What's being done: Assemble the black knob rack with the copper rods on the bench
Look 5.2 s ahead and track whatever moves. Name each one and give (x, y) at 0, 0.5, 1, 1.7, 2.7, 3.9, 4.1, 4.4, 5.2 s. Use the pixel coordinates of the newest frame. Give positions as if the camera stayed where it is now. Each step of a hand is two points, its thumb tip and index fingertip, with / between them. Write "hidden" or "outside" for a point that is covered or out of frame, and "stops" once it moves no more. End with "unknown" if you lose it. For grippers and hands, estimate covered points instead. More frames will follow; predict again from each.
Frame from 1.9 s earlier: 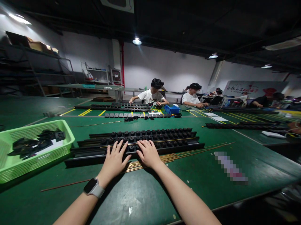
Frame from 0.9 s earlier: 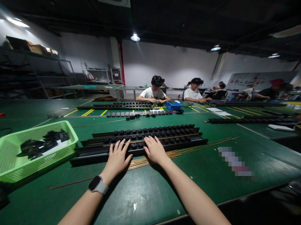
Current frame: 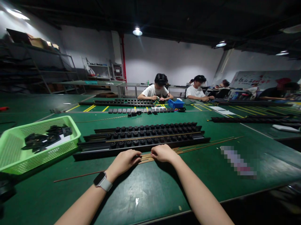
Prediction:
thin copper rod: (150, 155) (145, 147) (144, 139) stops
left hand: (140, 158)/(142, 155) (132, 153)/(139, 149) (131, 147)/(137, 137) (134, 148)/(137, 137) (135, 149)/(137, 138) (131, 147)/(124, 135) (130, 146)/(122, 136) (131, 147)/(123, 136) (133, 148)/(125, 136)
right hand: (153, 155)/(153, 157) (149, 147)/(149, 148) (151, 140)/(145, 138) (148, 140)/(143, 138) (147, 140)/(143, 135) (144, 144)/(141, 137) stops

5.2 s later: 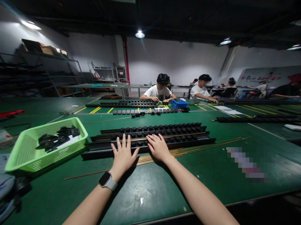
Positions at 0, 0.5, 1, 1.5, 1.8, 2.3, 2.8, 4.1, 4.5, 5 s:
left hand: (137, 148)/(130, 136) (140, 149)/(135, 136) (140, 151)/(137, 138) (139, 151)/(137, 138) (139, 150)/(137, 138) (138, 150)/(138, 138) (138, 150)/(137, 138) (132, 150)/(125, 138) (132, 149)/(124, 137) (134, 149)/(128, 137)
right hand: (148, 144)/(145, 137) (148, 145)/(145, 137) (146, 145)/(143, 136) (146, 146)/(144, 136) (149, 145)/(148, 136) (153, 144)/(152, 135) (155, 143)/(153, 135) (152, 145)/(147, 139) stops

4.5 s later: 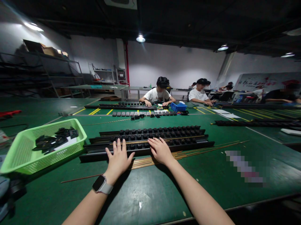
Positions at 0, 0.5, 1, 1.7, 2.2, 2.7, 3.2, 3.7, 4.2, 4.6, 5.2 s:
left hand: (132, 152)/(123, 140) (133, 152)/(127, 139) (135, 153)/(132, 140) (139, 155)/(140, 141) stops
right hand: (151, 148)/(146, 141) (151, 148)/(146, 141) (151, 148)/(146, 141) (152, 148)/(146, 141) (145, 148)/(142, 139) (148, 149)/(146, 139) (151, 149)/(149, 139) (153, 149)/(151, 139) (156, 148)/(154, 138) (158, 147)/(157, 138) (160, 147)/(160, 137)

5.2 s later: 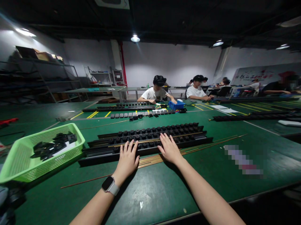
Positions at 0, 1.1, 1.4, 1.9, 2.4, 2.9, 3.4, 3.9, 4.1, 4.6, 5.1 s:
left hand: (137, 155)/(138, 142) (137, 155)/(138, 142) (137, 155)/(138, 142) (138, 154)/(137, 141) (133, 151)/(124, 141) (134, 152)/(130, 141) (135, 153)/(133, 140) (138, 153)/(139, 141) stops
right hand: (159, 146)/(158, 136) (156, 147)/(154, 138) (153, 147)/(150, 137) (148, 150)/(144, 141) stops

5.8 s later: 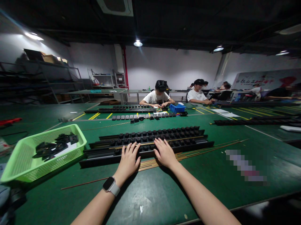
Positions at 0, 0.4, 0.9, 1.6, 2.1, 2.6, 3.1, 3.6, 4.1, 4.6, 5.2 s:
left hand: (138, 156)/(140, 144) (138, 156)/(140, 144) (138, 156)/(140, 144) (138, 156)/(140, 144) (136, 152)/(129, 141) (136, 153)/(130, 142) (138, 154)/(135, 142) (141, 156)/(140, 144) stops
right hand: (155, 150)/(152, 141) (159, 147)/(156, 140) (159, 147)/(157, 137) (151, 150)/(148, 141) (150, 151)/(147, 142) (150, 151)/(147, 142) (150, 151)/(147, 142) (150, 150)/(147, 142) (144, 155)/(142, 144) (149, 152)/(147, 142) (154, 150)/(151, 141)

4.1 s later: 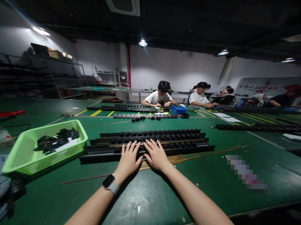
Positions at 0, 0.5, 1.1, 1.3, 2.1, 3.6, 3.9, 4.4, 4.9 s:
left hand: (141, 156)/(141, 143) (140, 156)/(141, 143) (139, 156)/(140, 143) (139, 156)/(140, 143) (139, 156)/(140, 143) (137, 153)/(135, 141) (138, 153)/(137, 141) (140, 155)/(140, 143) (140, 155)/(141, 143)
right hand: (144, 155)/(143, 143) (149, 152)/(147, 142) (154, 150)/(152, 141) (156, 150)/(154, 141) (152, 150)/(149, 142) (153, 150)/(150, 142) (153, 150)/(150, 142) (152, 149)/(150, 142) (144, 152)/(143, 142)

